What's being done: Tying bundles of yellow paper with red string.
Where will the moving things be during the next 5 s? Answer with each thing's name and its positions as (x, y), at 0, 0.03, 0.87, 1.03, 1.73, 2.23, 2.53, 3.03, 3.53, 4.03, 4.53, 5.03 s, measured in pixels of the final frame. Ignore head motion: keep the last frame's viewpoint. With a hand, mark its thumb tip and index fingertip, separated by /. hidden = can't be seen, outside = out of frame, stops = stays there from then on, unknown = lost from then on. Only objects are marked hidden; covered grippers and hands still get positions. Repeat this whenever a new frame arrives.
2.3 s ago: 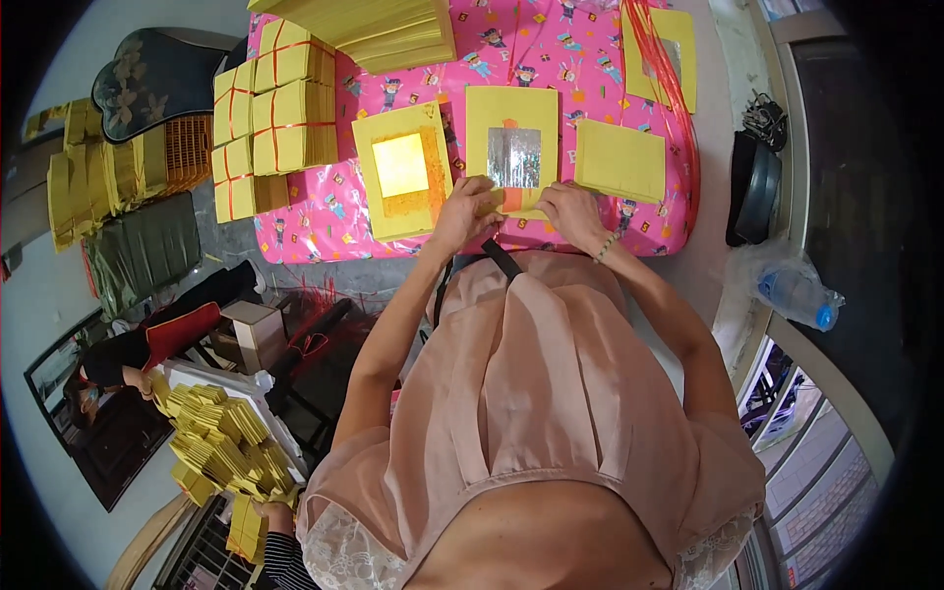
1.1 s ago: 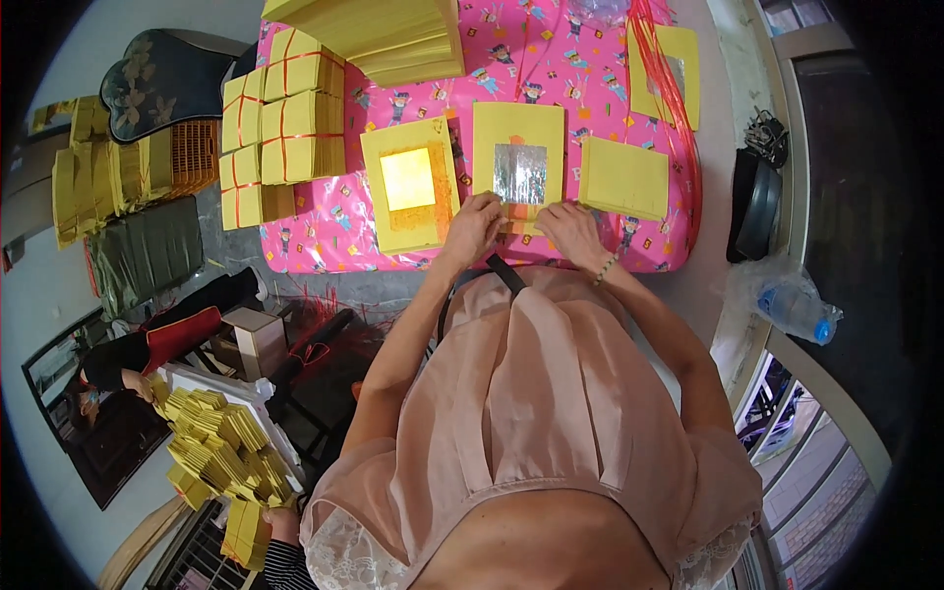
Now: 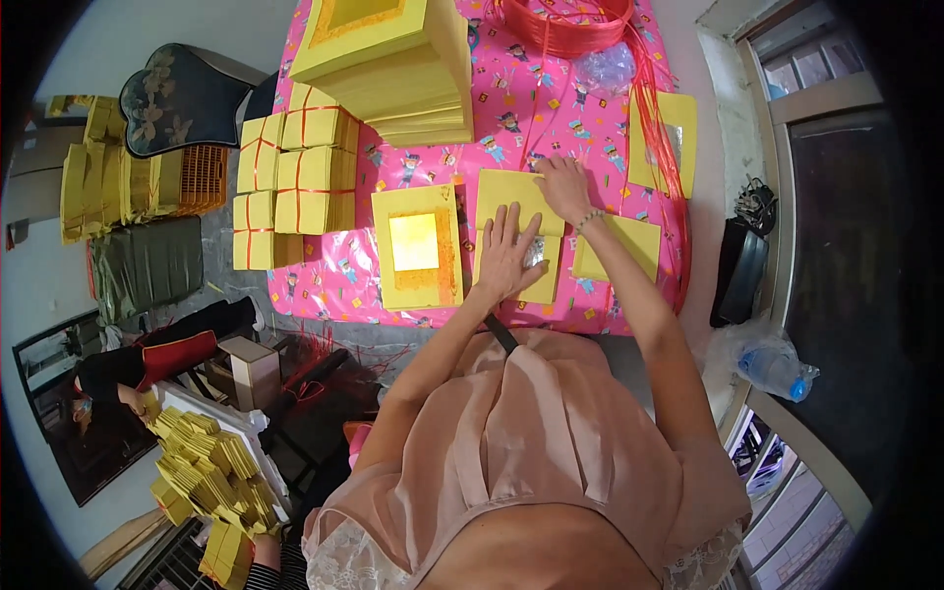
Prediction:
yellow paper sheet with silver foil: (521, 205) (521, 205) (517, 203) (520, 203) (522, 204) (522, 203) (521, 204) (524, 202) (526, 196) (569, 195) (616, 245) (613, 246)
left hand: (544, 266)/(538, 215) (544, 266)/(538, 215) (544, 263)/(537, 216) (546, 264)/(537, 219) (541, 268)/(537, 218) (526, 272)/(518, 218) (521, 273)/(508, 220) (521, 269)/(508, 217) (493, 202)/(480, 187) (520, 204)/(519, 197) (587, 255)/(576, 246) (586, 256)/(574, 242)
right hand: (537, 181)/(542, 171) (535, 181)/(539, 170) (520, 185)/(521, 173) (524, 186)/(525, 171) (540, 233)/(544, 226) (533, 235)/(541, 227) (530, 236)/(538, 232) (523, 235)/(540, 228) (539, 231)/(535, 220) (606, 226)/(623, 209) (641, 269)/(653, 261) (637, 273)/(652, 265)

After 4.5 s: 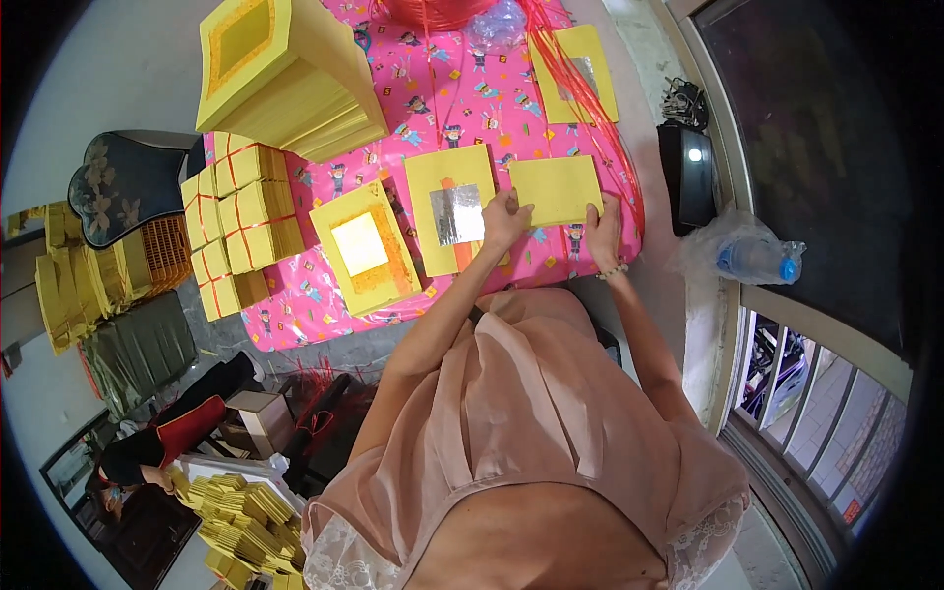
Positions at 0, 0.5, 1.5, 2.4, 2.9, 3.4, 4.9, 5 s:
yellow paper sheet with silver foil: (456, 209) (456, 209) (447, 213) (447, 214) (445, 211) (437, 198) (435, 171) (435, 171)
left hand: (531, 208)/(518, 202) (529, 208)/(515, 199) (457, 277)/(455, 251) (455, 270)/(452, 262) (452, 264)/(449, 258) (449, 250)/(443, 240) (478, 225)/(461, 181) (479, 226)/(461, 182)
right hand: (590, 205)/(600, 193) (588, 209)/(600, 197) (494, 267)/(493, 256) (488, 249)/(498, 247) (490, 246)/(498, 246) (485, 235)/(488, 225) (447, 165)/(443, 149) (446, 165)/(442, 149)

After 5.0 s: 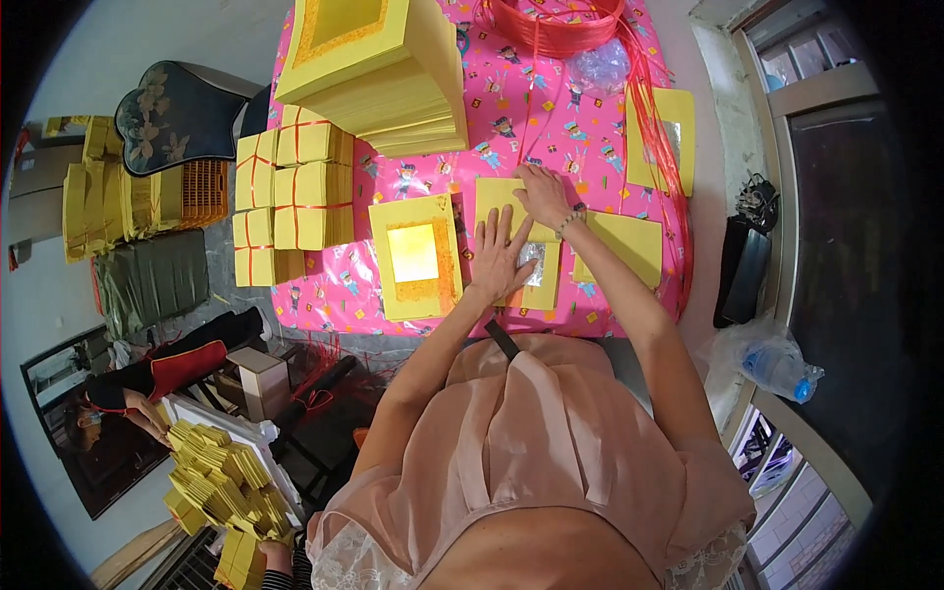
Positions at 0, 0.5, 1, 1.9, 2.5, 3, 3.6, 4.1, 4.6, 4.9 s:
yellow paper sheet with silver foil: (516, 209) (516, 210) (518, 210) (520, 209) (520, 209) (516, 201) (594, 209) (615, 245) stops
left hand: (533, 263)/(529, 216) (533, 265)/(527, 221) (533, 266)/(530, 218) (526, 281)/(510, 226) (521, 277)/(500, 227) (488, 218)/(462, 196) (553, 225)/(548, 205) (588, 260)/(579, 246) (589, 257)/(574, 236) (575, 259)/(564, 232)
right hand: (517, 193)/(516, 175) (516, 196)/(518, 179) (537, 230)/(541, 228) (532, 238)/(538, 235) (524, 242)/(534, 230) (524, 235)/(525, 229) (625, 246)/(642, 224) (644, 268)/(659, 252) (643, 269)/(657, 254) (651, 264)/(662, 252)

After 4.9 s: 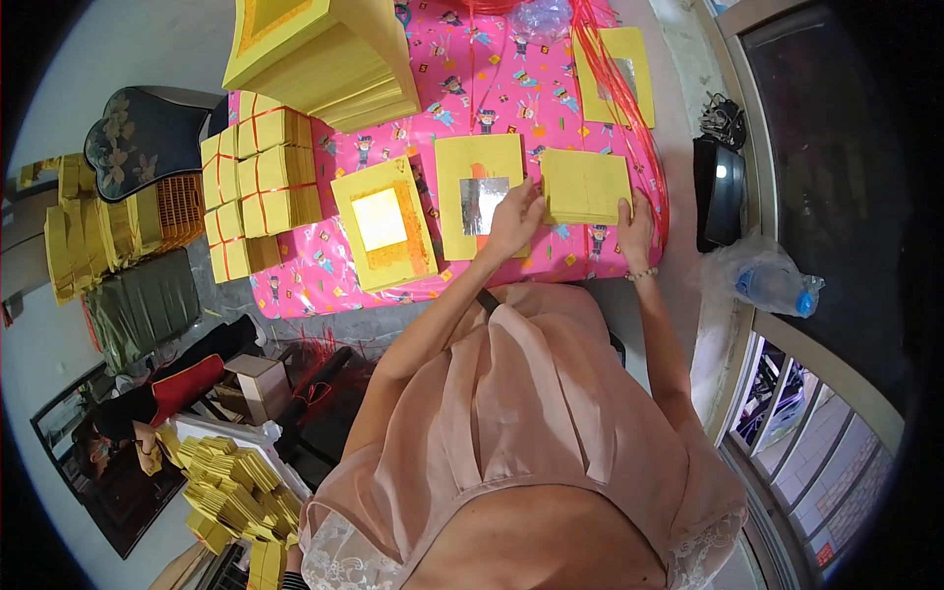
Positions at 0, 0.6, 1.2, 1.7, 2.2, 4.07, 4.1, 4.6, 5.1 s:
yellow paper sheet with silver foil: (481, 196) (481, 196) (478, 197) (476, 199) (475, 198) (468, 156) stops
left hand: (543, 203)/(529, 179) (563, 233)/(543, 187) (475, 258)/(479, 231) (472, 258)/(475, 234) (473, 258)/(476, 242) (500, 217)/(493, 176) stops
right hand: (624, 200)/(634, 188) (623, 205)/(627, 193) (517, 252)/(513, 234) (514, 258)/(513, 247) (511, 242)/(518, 242) (496, 148)/(501, 138) (495, 147)/(500, 135) (475, 152)/(477, 141) (473, 155)/(475, 142)

